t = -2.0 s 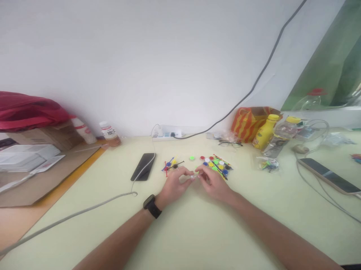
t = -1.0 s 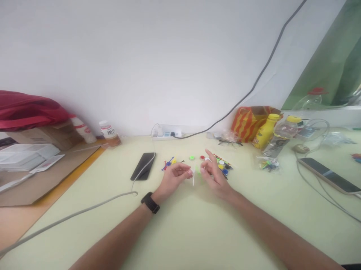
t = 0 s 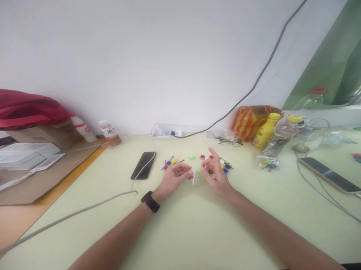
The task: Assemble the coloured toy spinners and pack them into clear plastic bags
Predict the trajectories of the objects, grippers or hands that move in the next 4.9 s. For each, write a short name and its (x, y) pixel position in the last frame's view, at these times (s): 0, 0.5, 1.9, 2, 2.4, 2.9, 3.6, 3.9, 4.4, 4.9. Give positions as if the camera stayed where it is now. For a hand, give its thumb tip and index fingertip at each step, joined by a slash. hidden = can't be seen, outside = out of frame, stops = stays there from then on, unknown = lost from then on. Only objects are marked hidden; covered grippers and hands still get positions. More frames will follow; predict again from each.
left hand: (193, 173)/(191, 170) (189, 168)/(188, 166) (191, 169)/(192, 170) (191, 169)/(192, 170) (190, 168)/(191, 170) (192, 171)/(193, 172) (189, 168)/(190, 168) (188, 167)/(189, 168) (193, 172)/(194, 173) (193, 175)/(193, 171)
right hand: (203, 168)/(200, 161) (199, 170)/(202, 174) (200, 175)/(200, 157) (199, 177)/(200, 157) (200, 171)/(212, 182) (197, 176)/(197, 174) (197, 172)/(195, 169) (199, 171)/(207, 189) (194, 176)/(196, 174) (204, 164)/(203, 157)

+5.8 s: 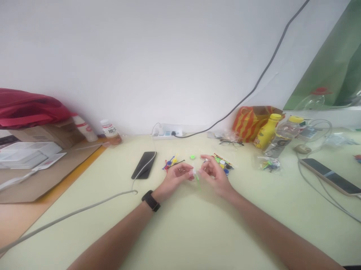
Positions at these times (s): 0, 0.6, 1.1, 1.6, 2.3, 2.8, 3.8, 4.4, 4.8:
white toy spinner: (195, 173) (194, 172) (195, 171) (194, 171) (194, 173) (194, 173) (185, 162) (178, 165) (174, 166)
green spinner arrow: (199, 181) (199, 181) (199, 181) (199, 181) (199, 181) (199, 181) (199, 181) (194, 187) (189, 178)
left hand: (193, 173)/(193, 170) (193, 174)/(193, 170) (193, 174)/(194, 171) (193, 172)/(193, 169) (193, 173)/(193, 170) (192, 172)/(193, 169) (180, 159)/(182, 162) (184, 172)/(188, 167) (175, 167)/(181, 162)
right hand: (200, 171)/(200, 158) (203, 170)/(214, 189) (197, 173)/(198, 170) (200, 170)/(199, 160) (195, 175)/(197, 172) (200, 174)/(203, 155) (200, 179)/(196, 181) (197, 182)/(197, 187) (200, 177)/(198, 181)

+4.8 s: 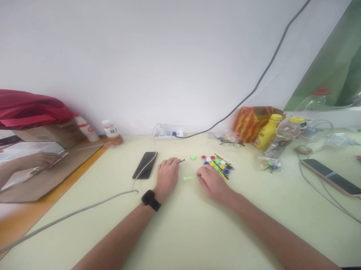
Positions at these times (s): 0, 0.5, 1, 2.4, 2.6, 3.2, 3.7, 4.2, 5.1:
green spinner disc: (193, 157) (193, 157) (193, 157) (188, 173) (188, 171) (194, 172) (193, 171) (193, 173) (197, 171)
green spinner arrow: (190, 178) hidden hidden hidden (195, 170) (200, 170) (195, 171) (194, 173) (199, 176)
left hand: (176, 167)/(181, 162) (187, 176)/(191, 172) (188, 175)/(191, 171) (194, 177)/(193, 172) (195, 178)/(193, 169) (196, 178)/(199, 171) stops
right hand: (200, 177)/(199, 181) (211, 170)/(201, 169) (203, 170)/(197, 161) (202, 167)/(199, 166) (202, 167)/(200, 166) (201, 172)/(198, 170) (202, 172)/(199, 175) (201, 174)/(198, 177) (203, 165)/(202, 164)

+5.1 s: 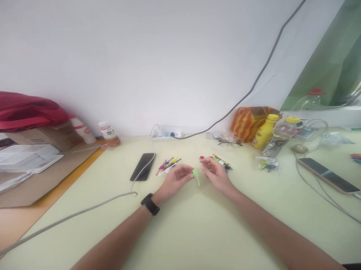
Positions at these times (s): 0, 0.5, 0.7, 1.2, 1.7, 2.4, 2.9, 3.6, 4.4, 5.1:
right hand: (201, 166)/(201, 165) (203, 168)/(197, 164) (202, 167)/(204, 181) (203, 167)/(215, 183) (196, 175)/(196, 171) (198, 172)/(206, 178) (200, 172)/(197, 162) (196, 176)/(198, 175) (198, 171)/(206, 180) (197, 175)/(198, 172)

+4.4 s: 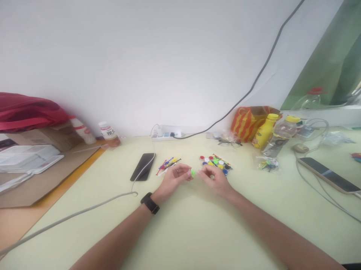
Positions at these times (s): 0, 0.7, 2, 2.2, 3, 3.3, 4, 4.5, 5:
right hand: (198, 171)/(205, 179) (197, 175)/(197, 172) (195, 177)/(198, 176) (196, 176)/(196, 169) (196, 177)/(197, 173) (198, 175)/(196, 167) (197, 176)/(193, 165) (199, 175)/(201, 184) (196, 177)/(196, 174)

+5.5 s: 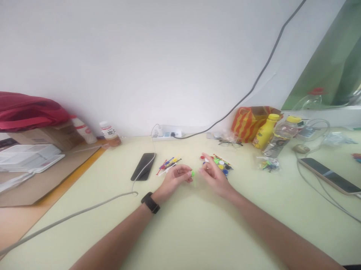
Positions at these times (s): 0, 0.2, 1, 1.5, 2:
green spinner disc: (193, 173) (192, 173) (193, 174) (192, 172) (189, 166)
green spinner arrow: (193, 175) (193, 175) (193, 179) (193, 174) (189, 168)
left hand: (192, 174)/(193, 172) (193, 174)/(192, 172) (192, 174)/(193, 172) (191, 173)/(191, 171) (185, 164)/(187, 164)
right hand: (201, 170)/(197, 172) (206, 169)/(215, 189) (199, 174)/(196, 165) (196, 175)/(199, 177) (214, 155)/(216, 158)

